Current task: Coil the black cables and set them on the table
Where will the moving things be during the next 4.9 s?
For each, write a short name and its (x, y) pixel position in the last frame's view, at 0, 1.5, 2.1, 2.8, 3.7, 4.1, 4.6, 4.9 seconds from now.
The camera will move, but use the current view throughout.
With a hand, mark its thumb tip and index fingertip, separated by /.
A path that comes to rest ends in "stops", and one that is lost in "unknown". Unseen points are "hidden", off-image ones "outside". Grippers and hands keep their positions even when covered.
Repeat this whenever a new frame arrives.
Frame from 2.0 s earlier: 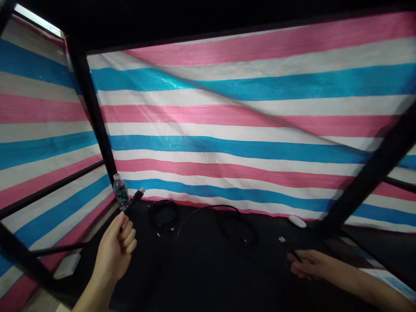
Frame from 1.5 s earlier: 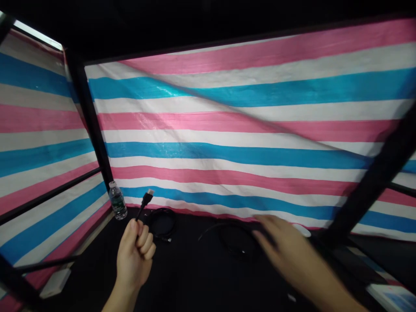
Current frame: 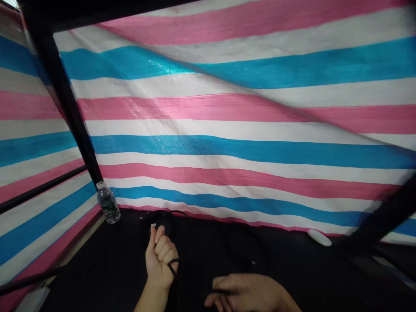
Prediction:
black cable: (173, 264) (218, 207) (226, 263) (192, 273) (209, 257) (218, 269) (223, 280) (202, 257)
left hand: (154, 226)/(155, 246) (186, 235)/(187, 253) (187, 236)/(188, 256) (201, 245)/(204, 272) (182, 243)/(182, 268) (214, 263)/(210, 260) (213, 263)/(213, 271) (191, 235)/(188, 245)
right hand: (222, 297)/(211, 305) (247, 231)/(244, 223) unknown

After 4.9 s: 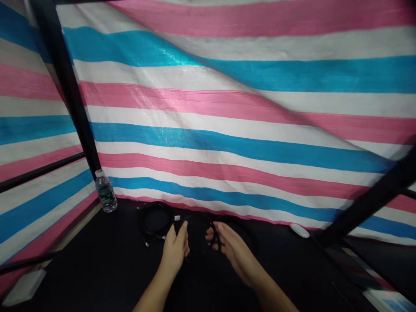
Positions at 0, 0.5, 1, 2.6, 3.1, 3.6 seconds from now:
black cable: (198, 243) (206, 239) (185, 231) (203, 242) (200, 246) (196, 241)
left hand: (189, 223)/(185, 233) (199, 232)/(198, 239) (174, 216)/(165, 235) (188, 223)/(190, 237) (185, 220)/(184, 235) (176, 226)/(174, 240)
right hand: (217, 225)/(208, 226) (221, 227)/(210, 235) (216, 281)/(210, 279) unknown

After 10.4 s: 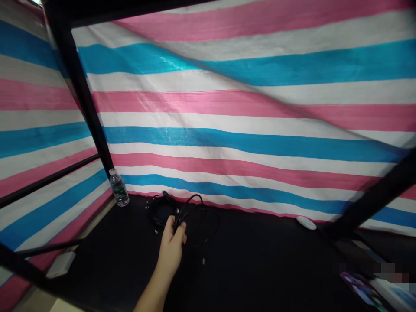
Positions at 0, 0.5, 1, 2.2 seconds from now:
black cable: (195, 224) (199, 222) (209, 230) (217, 240)
left hand: (184, 221)/(181, 226) (187, 220)/(182, 225) (198, 223)/(188, 230) (203, 238)/(201, 257)

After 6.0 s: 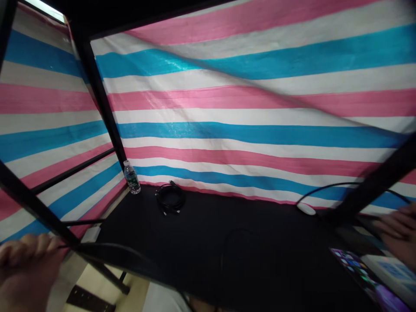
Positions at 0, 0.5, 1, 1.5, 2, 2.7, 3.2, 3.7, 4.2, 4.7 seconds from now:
black cable: hidden (248, 222) (142, 183) (111, 186) (206, 208) (193, 205) (173, 201) (197, 214) (164, 190) (194, 220)

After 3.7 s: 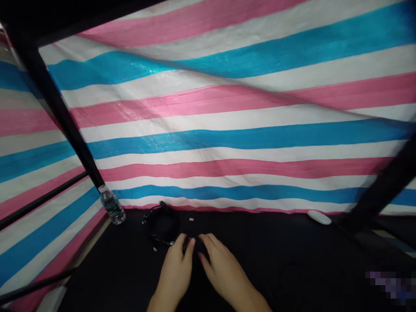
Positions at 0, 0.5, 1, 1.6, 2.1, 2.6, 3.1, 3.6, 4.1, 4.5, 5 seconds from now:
black cable: (194, 251) (144, 231) (189, 271) (174, 261) (175, 267) (194, 283) (173, 275) (193, 272) (193, 280) (191, 276) (168, 268)
left hand: (194, 239)/(190, 236) (144, 231)/(149, 238) (178, 239)/(193, 265) (159, 259)/(166, 282) (164, 259)/(167, 277) unknown
right hand: (205, 252)/(198, 237) (237, 257)/(235, 279) outside/(197, 300) (223, 271)/(220, 242) (243, 247)/(248, 269) (186, 303)/(186, 273) (220, 287)/(223, 301) (229, 254)/(228, 260) (197, 293)/(191, 260) outside/(189, 290) (174, 291)/(161, 271)

